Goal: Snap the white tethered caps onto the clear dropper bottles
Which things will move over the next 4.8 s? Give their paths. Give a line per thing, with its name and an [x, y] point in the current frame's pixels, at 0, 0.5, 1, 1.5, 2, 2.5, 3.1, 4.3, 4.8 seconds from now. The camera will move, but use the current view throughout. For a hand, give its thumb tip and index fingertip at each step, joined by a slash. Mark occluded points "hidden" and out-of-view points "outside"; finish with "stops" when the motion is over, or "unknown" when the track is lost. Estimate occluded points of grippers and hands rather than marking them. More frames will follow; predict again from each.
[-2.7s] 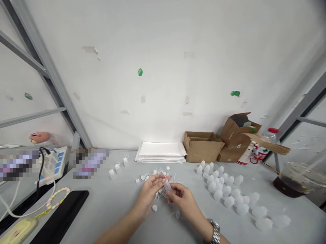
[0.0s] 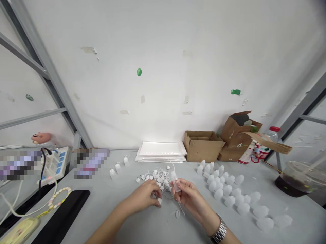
clear dropper bottle: [175, 180] [170, 185] [171, 187] [171, 187] [171, 183] [170, 184] [170, 184] [172, 188] [174, 180]
white tethered cap: [159, 201] [160, 180] [163, 182] [163, 182] [163, 181] [162, 179] [164, 181] [168, 181] [170, 175]
left hand: [161, 207]/[162, 200] [162, 182]/[160, 180] [165, 183]/[164, 179] [165, 186]/[164, 179] [165, 184]/[164, 176] [165, 183]/[163, 176] [165, 182]/[164, 178] [165, 189]/[163, 191] [163, 183]/[161, 185]
right hand: [177, 182]/[172, 186] [168, 189]/[169, 188] [167, 191]/[169, 190] [170, 192]/[169, 188] [171, 186]/[171, 179] [170, 187]/[171, 183] [170, 185]/[172, 188] [174, 184]/[173, 196] [179, 177]/[179, 190]

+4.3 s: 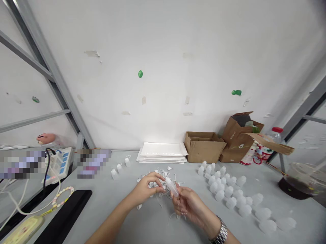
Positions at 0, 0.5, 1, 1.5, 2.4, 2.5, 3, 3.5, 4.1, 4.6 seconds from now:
clear dropper bottle: [173, 188] [174, 180] [169, 186] [169, 185] [169, 186] [169, 186] [168, 187] [134, 168] stops
white tethered cap: [168, 181] [170, 176] [164, 181] [165, 181] [165, 184] [164, 184] [163, 184] [134, 164] stops
left hand: [165, 190]/[163, 191] [164, 183]/[162, 185] [157, 172]/[158, 170] [159, 175]/[161, 174] [162, 178]/[164, 178] [163, 179]/[164, 179] [170, 189]/[170, 180] [137, 167]/[137, 165] [136, 166]/[133, 160] [136, 165]/[134, 163]
right hand: [175, 185]/[173, 197] [179, 178]/[180, 191] [173, 184]/[172, 193] [173, 184]/[172, 192] [174, 189]/[175, 194] [173, 189]/[176, 196] [172, 185]/[170, 195] [172, 185]/[167, 184] [193, 171]/[192, 170] [211, 173]/[215, 180]

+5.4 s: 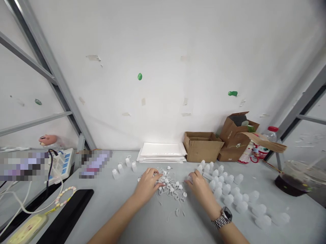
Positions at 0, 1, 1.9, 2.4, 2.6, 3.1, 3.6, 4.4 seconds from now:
clear dropper bottle: [191, 180] [168, 185] [169, 185] [168, 186] [166, 184] [169, 184] [168, 185] [168, 186]
left hand: [163, 182]/[165, 175] [164, 176]/[167, 178] [165, 182]/[172, 179] [166, 179]/[171, 178] [164, 179]/[170, 173] [163, 180]/[170, 172] [164, 181]/[172, 175] [164, 180]/[170, 178]
right hand: [189, 179]/[189, 180] [165, 192]/[167, 197] [167, 190]/[168, 191] [164, 190]/[166, 194] [166, 189]/[165, 190] [169, 188]/[170, 190] [173, 189]/[170, 191] [174, 190]/[170, 194]

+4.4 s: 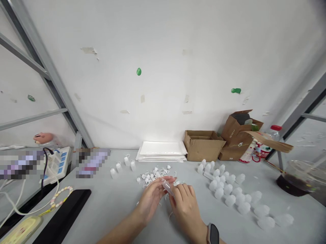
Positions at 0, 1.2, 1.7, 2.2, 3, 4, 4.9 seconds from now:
clear dropper bottle: [168, 188] [168, 187] [171, 189] [170, 185] [170, 185] [176, 175] [173, 180]
white tethered cap: hidden hidden hidden hidden hidden [153, 180] [159, 176]
left hand: [164, 181]/[171, 178] [162, 182]/[172, 176] [163, 182]/[172, 176] [164, 183]/[171, 176] [167, 181]/[171, 176] [155, 186]/[157, 184] [158, 176]/[159, 175]
right hand: [174, 191]/[170, 194] [175, 192]/[171, 193] [172, 189]/[171, 193] [167, 189]/[170, 191] [174, 185]/[171, 196] [179, 177]/[172, 181] [173, 184]/[176, 184]

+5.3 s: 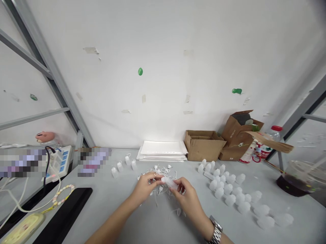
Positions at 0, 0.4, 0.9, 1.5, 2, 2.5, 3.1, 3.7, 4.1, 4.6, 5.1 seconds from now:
clear dropper bottle: [171, 183] [171, 183] [170, 184] [171, 182] [172, 183] [172, 184] [171, 184] [170, 184] [172, 180] [172, 177] [169, 179]
white tethered cap: [163, 180] [164, 181] [163, 181] [164, 177] [164, 178] [165, 179] [164, 179] [164, 180] [167, 176] stops
left hand: [163, 180]/[165, 178] [164, 181]/[165, 179] [165, 177]/[165, 176] [165, 177]/[164, 172] [165, 179]/[166, 173] [166, 178]/[166, 173] [164, 178]/[164, 173] [165, 179]/[164, 174] [169, 185]/[168, 186] [161, 173]/[167, 177] [166, 179]/[166, 172]
right hand: [172, 187]/[174, 186] [176, 186]/[171, 186] [176, 188]/[170, 186] [171, 184]/[171, 180] [172, 183]/[172, 182] [171, 184]/[172, 186] [172, 184]/[172, 187] [175, 178]/[172, 196] [176, 178]/[175, 190] [177, 179]/[176, 186] [174, 180]/[174, 189]

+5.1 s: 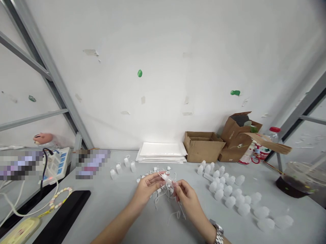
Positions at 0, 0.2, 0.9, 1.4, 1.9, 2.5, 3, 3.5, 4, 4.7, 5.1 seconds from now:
clear dropper bottle: [169, 181] [168, 185] [169, 190] [168, 187] [166, 188] [166, 189] [167, 187] [148, 171] [128, 174] stops
white tethered cap: [165, 177] [164, 182] [165, 187] [164, 183] [163, 184] [163, 185] [164, 183] [149, 167] [128, 171] stops
left hand: [165, 181]/[165, 173] [163, 178]/[165, 179] [165, 182]/[166, 175] [156, 172]/[159, 168] [158, 177]/[162, 173] [159, 177]/[163, 173] [161, 175]/[165, 171] [153, 171]/[150, 166] [130, 173]/[129, 169] [132, 186]/[131, 184] [162, 190]/[160, 189]
right hand: [174, 182]/[174, 191] [172, 184]/[172, 194] [170, 186]/[170, 197] [172, 182]/[171, 197] [169, 185]/[169, 198] [169, 187]/[172, 199] [169, 186]/[171, 198] [174, 182]/[166, 189] [173, 183]/[166, 188] [198, 167]/[198, 162] [202, 169]/[200, 168]

